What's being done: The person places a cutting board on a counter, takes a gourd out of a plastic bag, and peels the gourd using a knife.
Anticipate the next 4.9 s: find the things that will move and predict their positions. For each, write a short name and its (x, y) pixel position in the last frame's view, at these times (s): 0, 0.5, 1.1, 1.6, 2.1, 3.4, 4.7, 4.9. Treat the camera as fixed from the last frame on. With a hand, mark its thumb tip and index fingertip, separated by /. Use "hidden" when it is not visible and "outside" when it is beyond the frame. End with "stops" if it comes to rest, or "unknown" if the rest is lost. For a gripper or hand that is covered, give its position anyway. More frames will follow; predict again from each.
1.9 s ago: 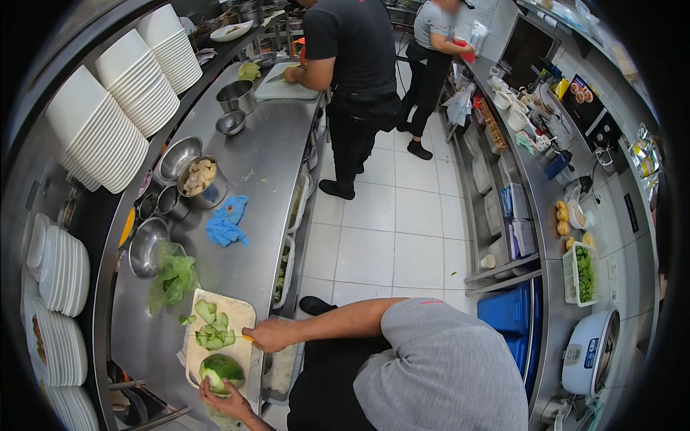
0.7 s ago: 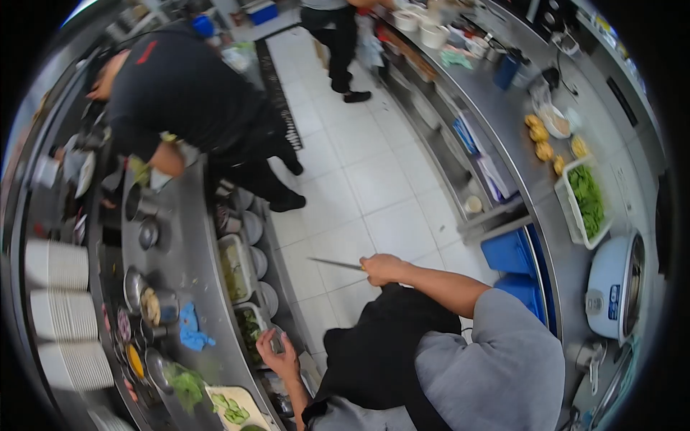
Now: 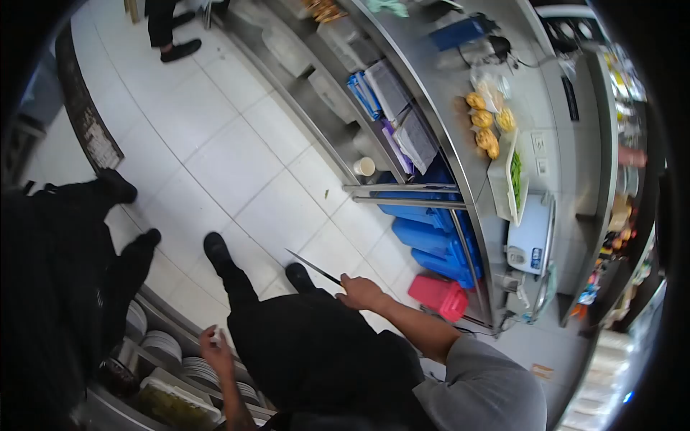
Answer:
yellow-handled knife: (326, 275) (279, 266) (284, 268) (345, 284) (345, 385) outside outside outside
left hand: (221, 332)/(215, 327) (226, 363)/(228, 364) (224, 362)/(230, 367) (297, 384)/(297, 383) (314, 428)/(312, 426) outside stops
right hand: (338, 295)/(346, 282) (288, 283)/(300, 275) (290, 286)/(303, 277) (368, 290)/(362, 278) (369, 376)/(359, 363) outside outside outside

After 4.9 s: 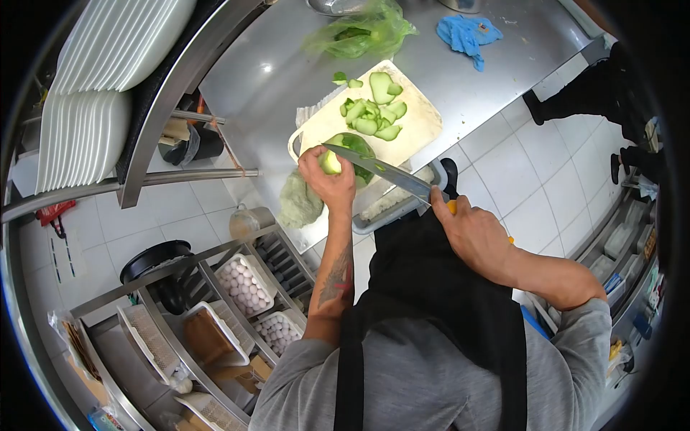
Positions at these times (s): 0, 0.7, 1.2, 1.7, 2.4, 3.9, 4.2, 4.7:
yellow-handled knife: (403, 180) (397, 173) (361, 136) (394, 145) (381, 120) (436, 178) (428, 180) (426, 175)
left hand: (340, 156)/(325, 152) (339, 155)/(324, 150) (338, 153)/(326, 149) (338, 154)/(326, 148) (341, 153)/(326, 150) (367, 185)/(328, 184) (367, 185)/(330, 186) (351, 181)/(313, 171)
right hand: (455, 222)/(438, 191) (453, 215)/(434, 182) (399, 166)/(387, 143) (452, 176)/(431, 150) (441, 135)/(414, 119) (467, 214)/(458, 195) (460, 218)/(450, 198) (455, 213)/(445, 193)

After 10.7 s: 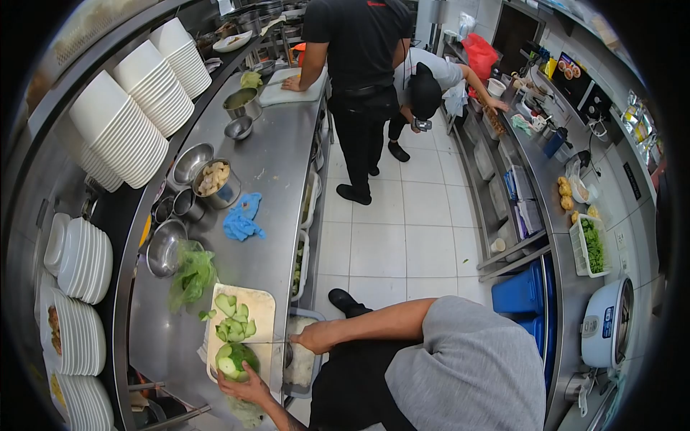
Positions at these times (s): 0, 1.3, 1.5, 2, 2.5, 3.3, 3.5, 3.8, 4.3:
yellow-handled knife: (276, 342) (275, 342) (276, 342) (275, 343) (275, 341) (355, 230) (391, 213) (436, 198) (503, 194)
left hand: (242, 363)/(217, 371) (243, 363)/(217, 370) (243, 363)/(217, 370) (242, 364)/(217, 371) (242, 364)/(217, 371) (346, 284)/(331, 297) (376, 276)/(366, 286) (400, 257)/(393, 262) (503, 254)/(504, 255)
right hand: (316, 344)/(299, 339) (314, 343)/(296, 337) (314, 344)/(296, 338) (316, 344)/(297, 338) (313, 342)/(297, 335) (386, 223)/(372, 225) (415, 204)/(403, 206) (450, 186)/(440, 189) (501, 178)/(494, 182)

